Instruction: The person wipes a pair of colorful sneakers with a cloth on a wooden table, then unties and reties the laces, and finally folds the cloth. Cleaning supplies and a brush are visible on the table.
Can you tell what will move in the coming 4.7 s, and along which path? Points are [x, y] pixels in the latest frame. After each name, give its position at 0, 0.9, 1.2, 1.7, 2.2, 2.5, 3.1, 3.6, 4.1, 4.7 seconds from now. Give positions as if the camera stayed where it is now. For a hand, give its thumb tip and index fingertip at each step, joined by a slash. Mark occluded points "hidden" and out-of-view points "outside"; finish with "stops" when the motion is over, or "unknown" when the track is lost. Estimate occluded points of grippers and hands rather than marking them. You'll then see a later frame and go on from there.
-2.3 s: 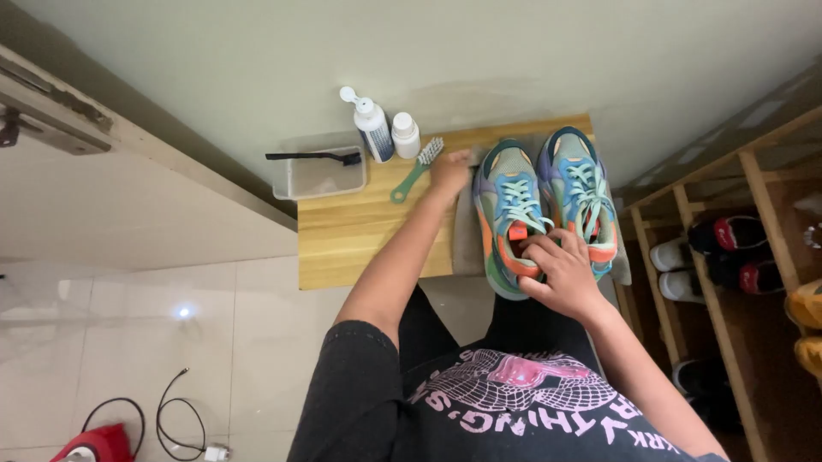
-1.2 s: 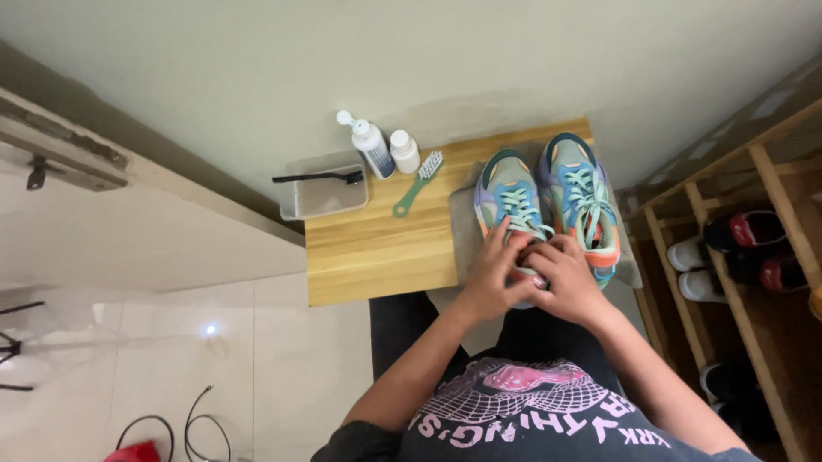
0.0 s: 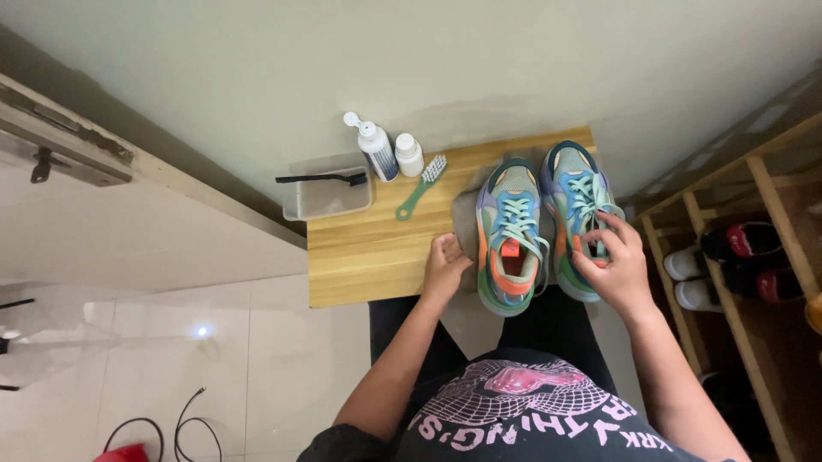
multicolored sneaker: [510, 234] [510, 234] [510, 234] [510, 234] [485, 221] [465, 222] [483, 226] [473, 229] stops
multicolored sneaker: [578, 216] [579, 215] [574, 218] [558, 217] [556, 221] [556, 221] [552, 219] [575, 185] [363, 199] [354, 266]
gray-brown cloth: [542, 231] [540, 233] [538, 238] [525, 235] [522, 227] [512, 211] stops
left hand: [470, 262]/[450, 235] [464, 281]/[467, 269] [445, 272]/[453, 263] [421, 262]/[419, 252] [469, 238]/[474, 204] [447, 237]/[456, 207] [472, 236]/[478, 209] [472, 234]/[470, 199] [346, 276]/[341, 215] [313, 272]/[327, 251]
right hand: [575, 254]/[585, 240] [577, 248]/[582, 244] [561, 257]/[564, 250] [549, 256]/[551, 252] [559, 150]/[565, 143] [557, 181]/[570, 165] [564, 243]/[577, 204] [598, 228]/[600, 172] [392, 317]/[378, 247] [630, 211]/[629, 203]

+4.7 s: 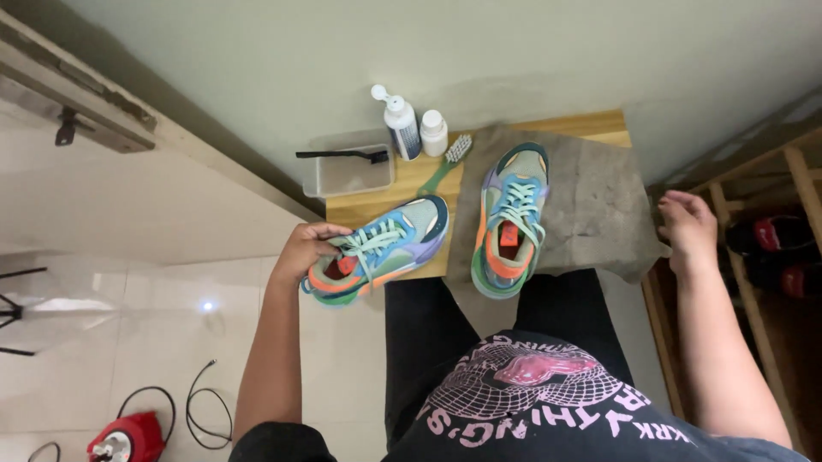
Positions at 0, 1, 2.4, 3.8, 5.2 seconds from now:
multicolored sneaker: [512, 218] [519, 211] [514, 201] [519, 207] [520, 225]
gray-brown cloth: [572, 205] [578, 172] [550, 167] [561, 186] [578, 222]
left hand: [337, 254]/[351, 233] [527, 268]/[518, 218] [512, 256]/[519, 223] [513, 259]/[523, 228] [510, 265]/[499, 262]
right hand: [667, 202]/[665, 194] [618, 151]/[626, 136] [576, 113]/[573, 123] [585, 169]/[590, 163] [594, 180]/[583, 174]

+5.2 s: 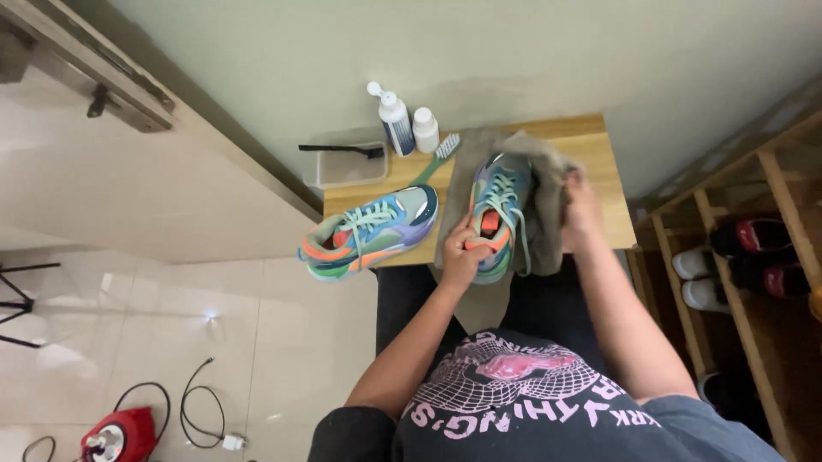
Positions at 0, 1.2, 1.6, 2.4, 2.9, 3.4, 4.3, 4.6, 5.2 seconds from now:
multicolored sneaker: [498, 213] [494, 201] [490, 198] [538, 218] [534, 222] [568, 186] [544, 178] [531, 172] [549, 168]
gray-brown cloth: [542, 199] [561, 196] [544, 193] [557, 175] [564, 181] [513, 196] [535, 215] [566, 199] [534, 205]
left hand: [489, 250]/[478, 248] [463, 244]/[459, 235] [460, 264]/[436, 242] [512, 225]/[504, 214] [487, 215]/[489, 209] [479, 212]/[475, 197] [491, 233]/[496, 220] [505, 227]/[505, 217] [505, 266]/[505, 254]
right hand: [568, 172]/[560, 169] [638, 216]/[663, 192] [466, 271]/[479, 237] [564, 272]/[578, 266] [561, 272]/[571, 269] [585, 237]/[592, 240] [555, 205]/[559, 209] [509, 210]/[526, 211] [536, 204]/[543, 196]

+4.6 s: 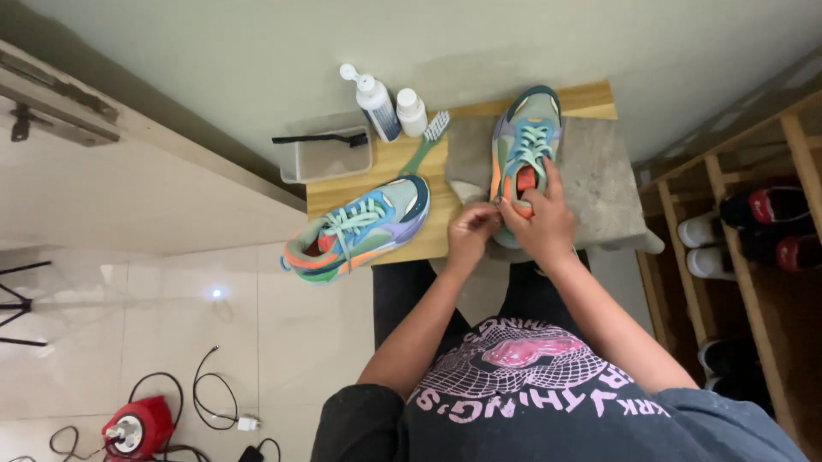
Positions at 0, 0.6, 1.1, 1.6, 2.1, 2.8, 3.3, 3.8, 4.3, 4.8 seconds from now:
multicolored sneaker: [527, 159] [547, 153] [552, 151] stops
gray-brown cloth: [565, 186] [530, 193] [540, 189] [539, 193] [544, 188] stops
left hand: [500, 218]/[499, 207] [500, 260]/[500, 247] [518, 220]/[515, 215] [502, 230]/[500, 223] [531, 220]/[515, 221] [515, 231]/[502, 225] [526, 240]/[510, 237] [518, 225]/[506, 228] [511, 237]/[505, 233] [527, 230]/[508, 235]
right hand: [503, 202]/[522, 202] [533, 194]/[541, 184] [518, 241]/[542, 185] [518, 240]/[549, 186] [528, 252]/[546, 191] [528, 237]/[547, 192] [533, 232]/[546, 192] [535, 230]/[547, 197] stops

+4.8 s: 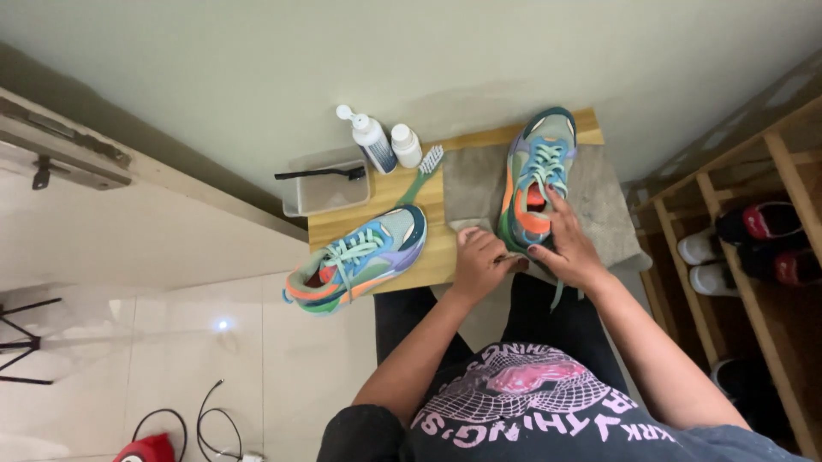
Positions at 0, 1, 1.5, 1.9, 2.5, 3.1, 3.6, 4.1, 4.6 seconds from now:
multicolored sneaker: [539, 176] [538, 176] [539, 175] [543, 174] [543, 172] [526, 171] [510, 180] [509, 190] [504, 192]
gray-brown cloth: [533, 213] [532, 211] [531, 209] [535, 206] [544, 201] [558, 179] [554, 219] [573, 195] [568, 206]
left hand: [517, 252]/[499, 258] [508, 249]/[499, 254] [501, 256]/[492, 254] [499, 255]/[493, 254] [505, 248]/[499, 251] [507, 207]/[500, 184] [492, 208]/[482, 171] [490, 215]/[481, 177] [486, 218]/[478, 180]
right hand: [525, 247]/[535, 217] [516, 251]/[532, 215] [517, 249]/[537, 216] [519, 246]/[540, 215] [517, 247]/[538, 224] [517, 241]/[528, 226] [624, 182]/[622, 186] [614, 169]/[620, 164] [553, 204]/[542, 168]

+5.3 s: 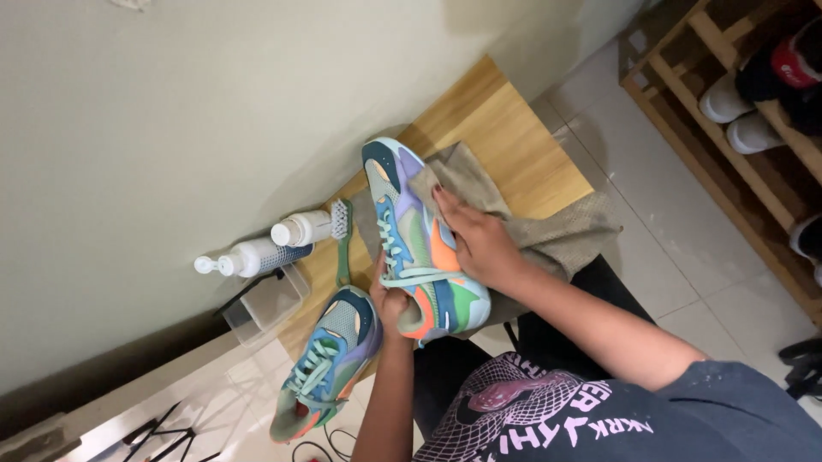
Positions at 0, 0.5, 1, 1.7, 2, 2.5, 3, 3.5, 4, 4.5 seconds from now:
gray-brown cloth: [495, 225] [489, 254] [493, 271] [504, 256] [490, 267] [489, 220] [479, 261] [482, 246] [486, 256] [494, 273]
left hand: [416, 283]/[388, 242] [412, 275]/[386, 236] [413, 269]/[390, 232] [410, 270]/[386, 231] [411, 268]/[387, 232] [411, 274]/[386, 235] [409, 274]/[387, 237] [411, 272]/[389, 235] [412, 268]/[388, 233] [411, 279]/[387, 236]
right hand: [462, 228]/[433, 197] [520, 244]/[487, 240] [528, 266]/[487, 258] [558, 235]/[539, 207] [483, 304]/[458, 280] [536, 167]/[538, 146] [503, 285]/[482, 272] [452, 266]/[431, 243] [491, 225]/[483, 201] [544, 272]/[528, 246]

